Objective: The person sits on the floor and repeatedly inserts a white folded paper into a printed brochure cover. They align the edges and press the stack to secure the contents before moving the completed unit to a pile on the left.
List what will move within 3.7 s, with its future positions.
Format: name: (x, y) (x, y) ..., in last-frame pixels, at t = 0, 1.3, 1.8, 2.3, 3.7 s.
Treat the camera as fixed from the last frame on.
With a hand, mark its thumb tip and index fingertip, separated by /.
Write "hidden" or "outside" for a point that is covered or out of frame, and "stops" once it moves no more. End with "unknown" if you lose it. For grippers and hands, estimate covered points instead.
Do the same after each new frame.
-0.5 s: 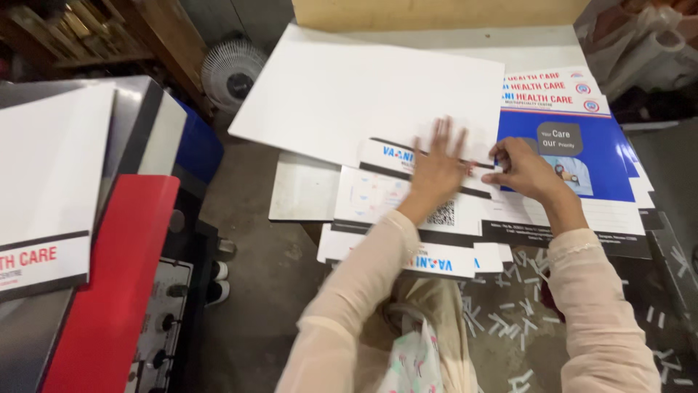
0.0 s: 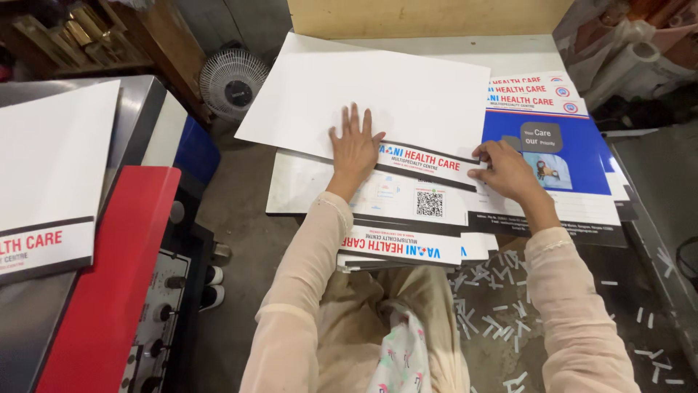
white folder sheet with printed flap: (373, 107) (352, 109) (355, 111) (370, 110) (493, 127)
left hand: (385, 131)/(370, 107) (377, 155)/(364, 133) (379, 162)/(367, 138) (379, 151)/(364, 130) (395, 203)/(401, 190)

